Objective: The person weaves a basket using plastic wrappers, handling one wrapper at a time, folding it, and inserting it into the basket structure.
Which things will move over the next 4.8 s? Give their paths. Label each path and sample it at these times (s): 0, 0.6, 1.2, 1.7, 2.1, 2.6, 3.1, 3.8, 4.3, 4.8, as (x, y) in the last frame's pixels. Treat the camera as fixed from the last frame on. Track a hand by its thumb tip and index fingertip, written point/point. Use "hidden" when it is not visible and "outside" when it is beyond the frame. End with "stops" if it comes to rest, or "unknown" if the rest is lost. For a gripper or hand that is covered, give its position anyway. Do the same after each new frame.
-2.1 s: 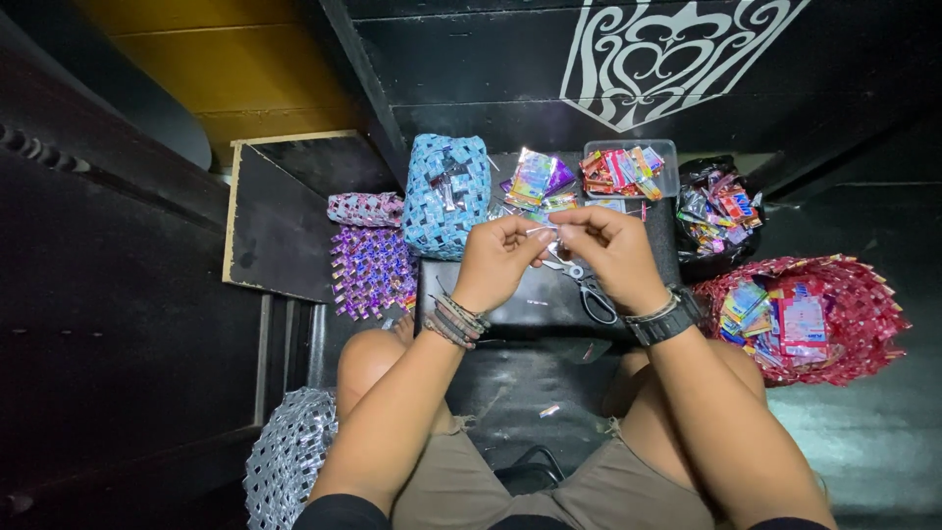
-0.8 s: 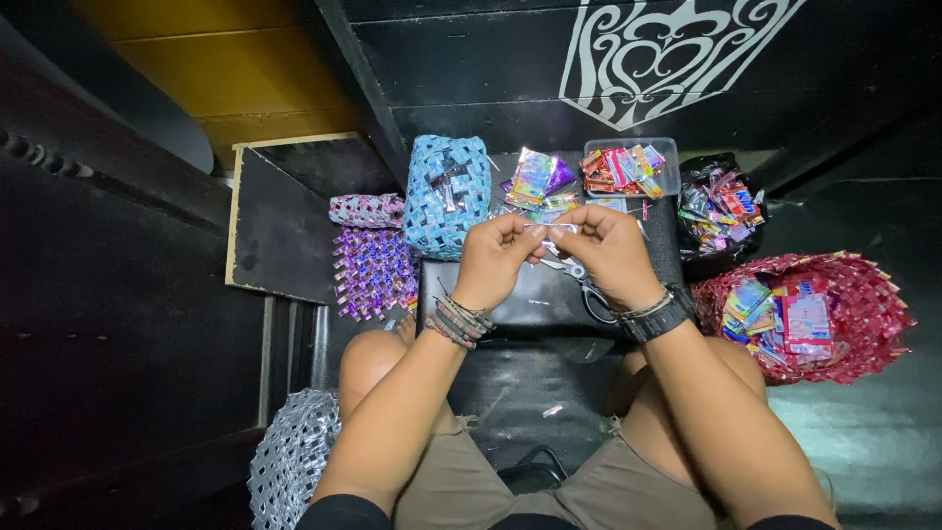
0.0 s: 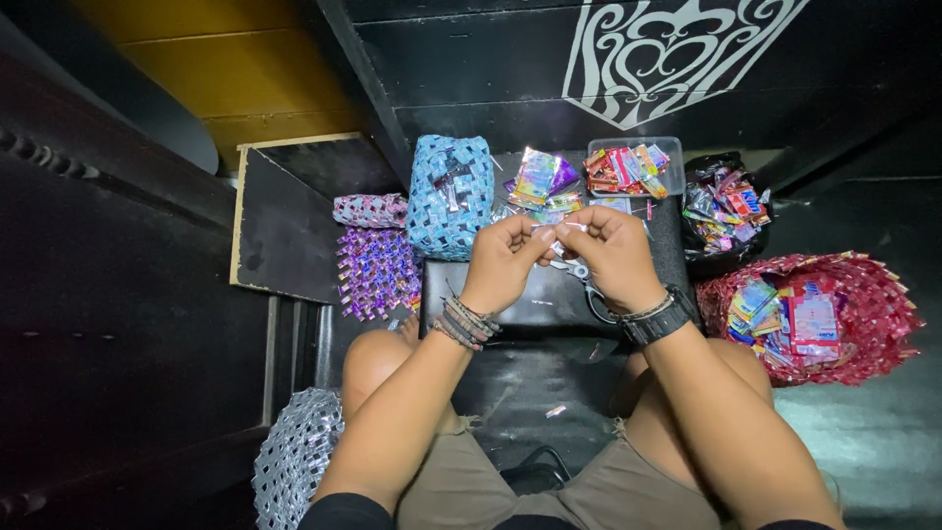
left hand: (553, 232)/(553, 239) (537, 218)/(546, 231) (539, 217)/(545, 232) (551, 223)/(551, 222) (540, 213)/(538, 231) (550, 222)/(544, 241) (532, 212)/(533, 235) (543, 228)/(546, 206) (535, 230)/(543, 231) (529, 221)/(539, 244)
right hand: (560, 229)/(562, 224) (567, 220)/(565, 222) (584, 210)/(572, 224) (561, 223)/(562, 220) (568, 222)/(567, 221) (563, 232)/(562, 238) (570, 227)/(564, 226) (582, 215)/(582, 199) (567, 228)/(560, 207) (566, 228)/(562, 198)

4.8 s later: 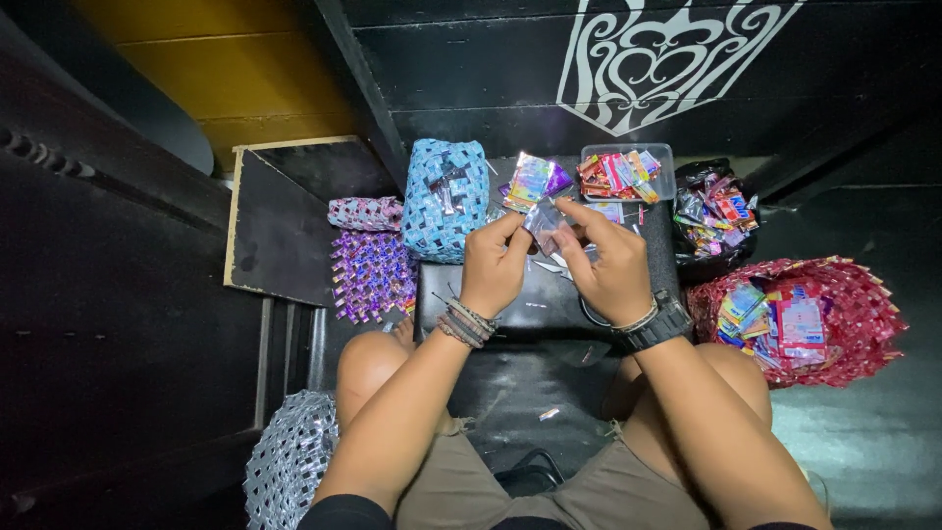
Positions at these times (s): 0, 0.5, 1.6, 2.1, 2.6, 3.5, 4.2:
small silver foil wrapper: (543, 224) (531, 222) (537, 244) (557, 240) (562, 237) (560, 265) (575, 285)
left hand: (524, 223)/(534, 246) (515, 221)/(529, 246) (531, 221)/(528, 215) (536, 228)/(537, 238) (543, 214)/(534, 218) (568, 250)/(557, 241) (567, 266)/(573, 261)
right hand: (561, 229)/(557, 200) (549, 230)/(540, 210) (530, 284)/(553, 253) (568, 242)/(580, 207) (590, 238)/(595, 218) (583, 247)/(577, 248) (569, 267)/(585, 265)

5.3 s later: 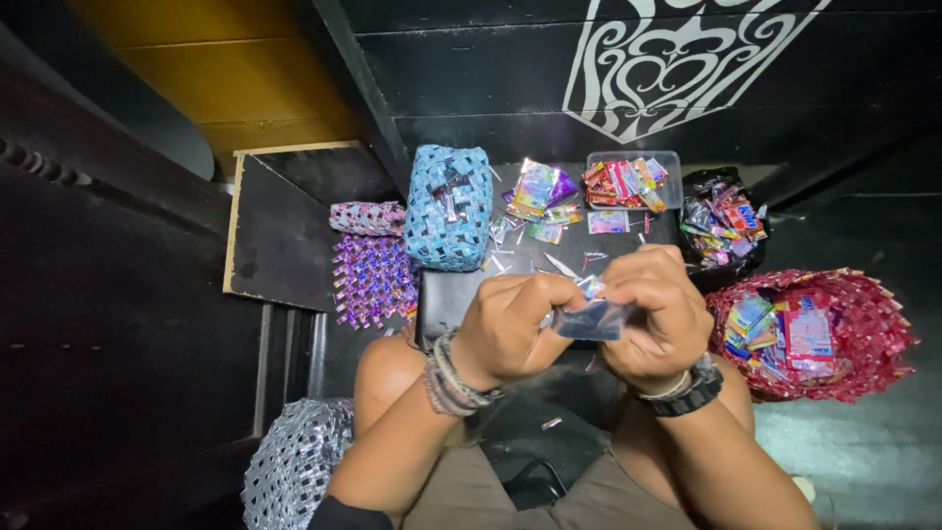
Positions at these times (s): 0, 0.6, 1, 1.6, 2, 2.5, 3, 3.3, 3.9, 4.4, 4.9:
small silver foil wrapper: (590, 319) (574, 368) (580, 342) (563, 311) (571, 280) (565, 259) (561, 255) (568, 253) (557, 253) (555, 249) (582, 248)
left hand: (584, 297)/(578, 306) (560, 374)/(544, 363) (569, 339)/(551, 348) (556, 311)/(542, 320) (573, 278)/(571, 268) (557, 252)/(558, 255) (543, 241)/(543, 243) (555, 249)/(551, 248) (547, 239)/(541, 249) (554, 238)/(533, 243) (560, 248)/(554, 218)
right hand: (588, 296)/(601, 292) (569, 380)/(597, 366) (588, 331)/(599, 348) (574, 309)/(581, 327) (583, 289)/(590, 294) (573, 257)/(576, 257) (581, 250)/(575, 241) (566, 253)/(567, 256) (575, 241)/(564, 253) (564, 264)/(565, 228) (599, 249)/(599, 221)

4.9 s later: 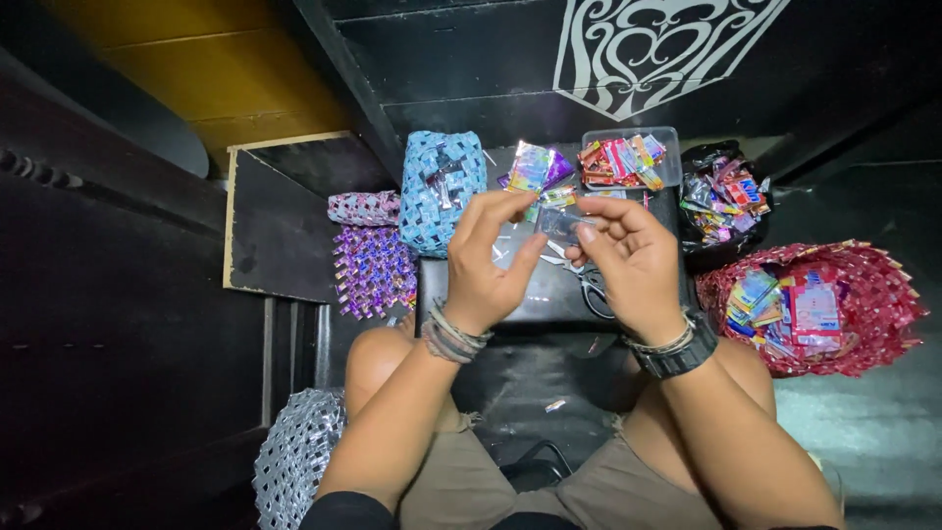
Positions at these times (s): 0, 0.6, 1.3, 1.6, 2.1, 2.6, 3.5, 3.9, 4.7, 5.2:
small silver foil wrapper: (567, 227) (550, 239) (556, 245) (559, 247) (552, 245) (552, 245) (558, 241) (560, 244) (553, 236) (562, 227)
left hand: (542, 227)/(535, 197) (533, 233)/(541, 225) (539, 244)/(537, 237) (541, 246)/(544, 247) (546, 249)/(546, 227) (538, 239)/(541, 243) (538, 237)/(546, 236) (537, 241)/(544, 237) (536, 227)/(537, 223) (551, 241)/(558, 230)
right hand: (586, 228)/(587, 199) (574, 233)/(571, 213) (578, 237)/(571, 221) (578, 236)/(572, 221) (581, 234)/(576, 220) (576, 233)/(573, 217) (582, 228)/(580, 213) (574, 233)/(573, 208) (572, 224)/(571, 220) (579, 222)/(563, 205)

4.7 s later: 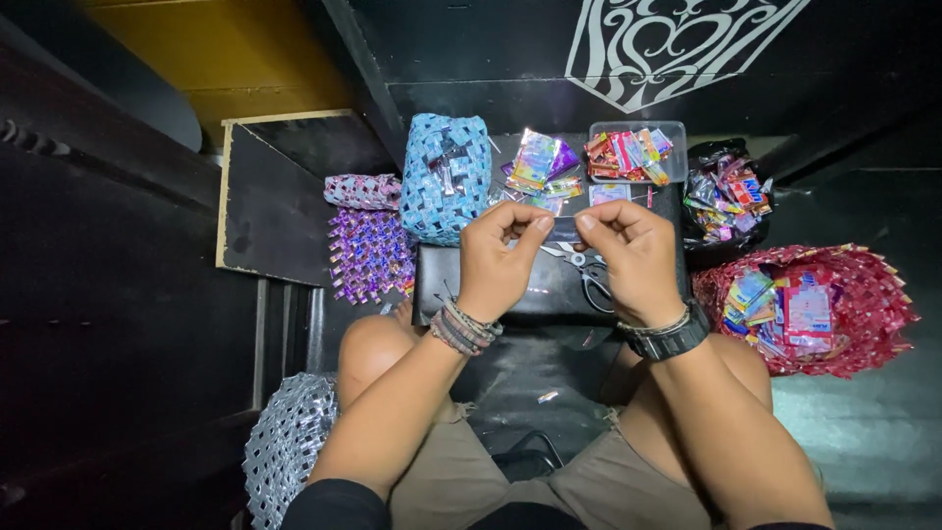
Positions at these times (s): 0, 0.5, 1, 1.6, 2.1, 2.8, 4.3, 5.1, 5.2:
small silver foil wrapper: (564, 228) (574, 220) (565, 220) (560, 234) (569, 240) (565, 242) (559, 247) stops
left hand: (548, 218)/(549, 215) (564, 234)/(572, 222) (578, 235)/(567, 232) (551, 233)/(554, 222) (551, 239)/(559, 228) (552, 235)/(558, 224) (553, 219)/(559, 273) (557, 233)/(539, 269) (559, 234)/(539, 269)
right hand: (582, 217)/(582, 213) (591, 215)/(574, 197) (578, 228)/(588, 183) (579, 231)/(570, 217) (600, 239)/(588, 230) (593, 251)/(580, 256) (571, 242)/(571, 247) stops

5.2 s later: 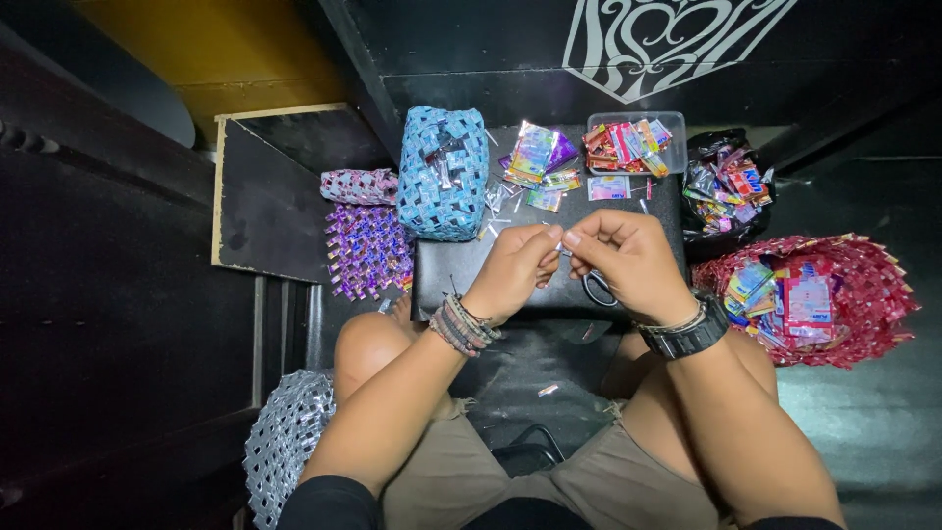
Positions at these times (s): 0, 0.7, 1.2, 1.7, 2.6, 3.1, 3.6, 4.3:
small silver foil wrapper: (561, 244) (567, 241) (572, 237) (578, 232) (571, 231) (568, 251) (579, 247) (576, 246)
left hand: (560, 228)/(540, 264) (552, 225)/(534, 267) (564, 226)/(565, 259) (561, 226)/(563, 255) (563, 238)/(571, 254) (568, 233)/(568, 277) (567, 257)/(564, 289) (572, 258)/(569, 287)
right hand: (568, 236)/(568, 244) (584, 233)/(583, 244) (582, 232)/(585, 240) (601, 211)/(587, 230) (594, 205)/(586, 235) (581, 219)/(577, 243) (593, 221)/(592, 250) (583, 216)/(590, 256)

